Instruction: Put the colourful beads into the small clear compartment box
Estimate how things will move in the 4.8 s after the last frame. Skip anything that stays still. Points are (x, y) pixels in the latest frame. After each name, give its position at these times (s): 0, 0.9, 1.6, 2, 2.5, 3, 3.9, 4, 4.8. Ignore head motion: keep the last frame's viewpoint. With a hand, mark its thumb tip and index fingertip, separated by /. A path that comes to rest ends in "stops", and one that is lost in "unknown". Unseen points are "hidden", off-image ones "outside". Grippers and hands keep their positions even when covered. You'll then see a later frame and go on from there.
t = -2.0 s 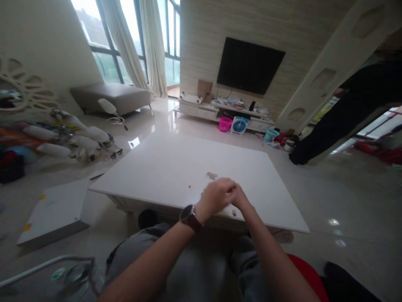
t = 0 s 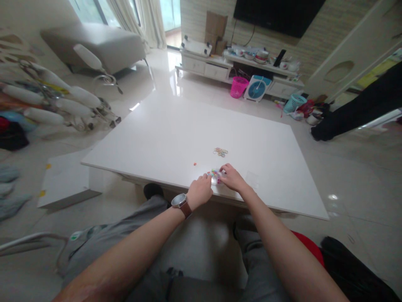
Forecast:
left hand: (209, 189)/(211, 181) (201, 178)/(207, 177) (202, 178)/(206, 178) (200, 175)/(204, 175) (213, 174)/(212, 169) (214, 172)/(214, 171) (200, 176)/(205, 174) (200, 177)/(205, 176) (199, 180)/(204, 181)
right hand: (220, 177)/(219, 173) (217, 180)/(217, 177) (216, 180)/(216, 177) (217, 179)/(216, 175) (214, 175)/(212, 175) (214, 175)/(213, 176) (216, 184)/(218, 183) stops

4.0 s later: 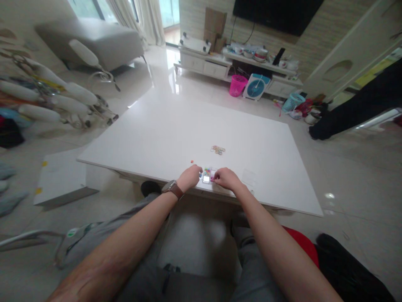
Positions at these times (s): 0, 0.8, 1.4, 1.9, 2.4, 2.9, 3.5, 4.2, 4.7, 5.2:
orange bead: (192, 161) (192, 161) (192, 161) (192, 161) (192, 161) (192, 161) hidden hidden (208, 166) (210, 165)
left hand: (196, 174)/(202, 173) (196, 177)/(201, 179) (198, 174)/(202, 174) (208, 171)/(210, 172) (209, 170)/(210, 174) (201, 178)/(206, 177) (194, 171)/(199, 169) (188, 172)/(195, 172) (209, 165)/(206, 160) (210, 166)/(207, 162)
right hand: (212, 181)/(214, 181) (214, 180)/(212, 181) (213, 180)/(211, 181) (211, 171)/(209, 171) (211, 172)/(210, 173) (214, 178)/(214, 180) (214, 175)/(214, 176) (217, 174)/(216, 175) (209, 167)/(209, 168) (209, 165)/(210, 167)

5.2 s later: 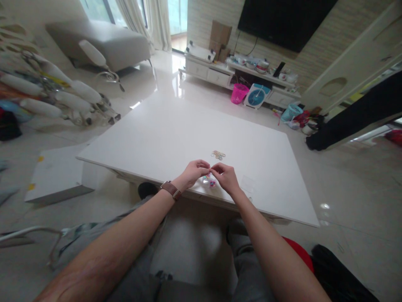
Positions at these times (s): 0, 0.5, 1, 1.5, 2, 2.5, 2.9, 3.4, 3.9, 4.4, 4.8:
small bunch of rubber bands: (217, 154) (217, 154) (217, 154) (217, 154) (217, 154) (217, 154) (217, 154) (215, 154) (217, 155) (214, 174) (213, 175)
left hand: (211, 171)/(208, 167) (209, 170)/(209, 168) (204, 181)/(208, 179) (202, 184)/(206, 184) (201, 185)/(204, 187) (218, 209)/(218, 209) (240, 242)/(244, 243) (238, 234)/(244, 231) (239, 234)/(244, 232) (236, 236)/(241, 232) (229, 228)/(232, 230)
right hand: (210, 170)/(210, 172) (211, 172)/(210, 174) (216, 178)/(215, 179) (214, 183)/(215, 184) (214, 182)/(214, 182) (224, 175)/(222, 176) (226, 163)/(226, 166) (217, 155)/(216, 154) (216, 151)/(217, 153) (215, 174)/(216, 177) (216, 175)/(215, 176)

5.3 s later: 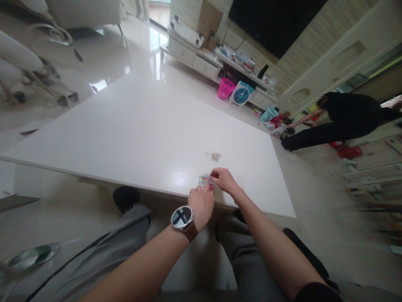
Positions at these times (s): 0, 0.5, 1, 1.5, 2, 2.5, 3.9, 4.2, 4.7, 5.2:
left hand: (208, 195)/(209, 196) (209, 200)/(208, 201) stops
right hand: (211, 178)/(210, 179) (212, 177)/(210, 178) (211, 177)/(210, 179) (214, 171)/(213, 171) (210, 169)/(209, 162) (213, 166)/(211, 161) (217, 165)/(217, 164) (217, 166)/(218, 163) (212, 169)/(212, 168) (213, 177)/(211, 177)

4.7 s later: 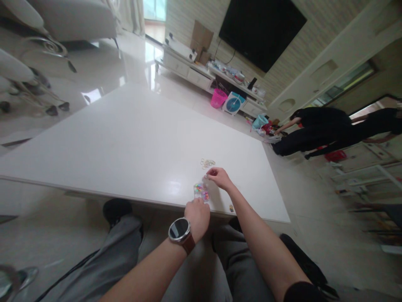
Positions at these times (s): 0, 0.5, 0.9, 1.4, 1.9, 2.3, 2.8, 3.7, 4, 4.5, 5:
right hand: (207, 177)/(207, 176) (208, 185)/(206, 185) (210, 177)/(207, 171) (206, 176)/(204, 171) (207, 176)/(208, 176) (210, 179)/(210, 177) (214, 179)/(214, 178) (214, 185)/(213, 187) (219, 187)/(219, 189) (216, 185)/(216, 185) (210, 179)/(210, 181)

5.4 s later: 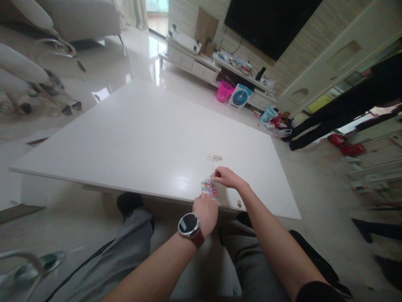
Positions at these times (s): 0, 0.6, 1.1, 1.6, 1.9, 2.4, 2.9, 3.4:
right hand: (215, 179)/(216, 179) (213, 181)/(214, 179) (213, 171)/(209, 162) (214, 172)/(212, 171) (217, 176)/(215, 173) (219, 179)/(216, 178) stops

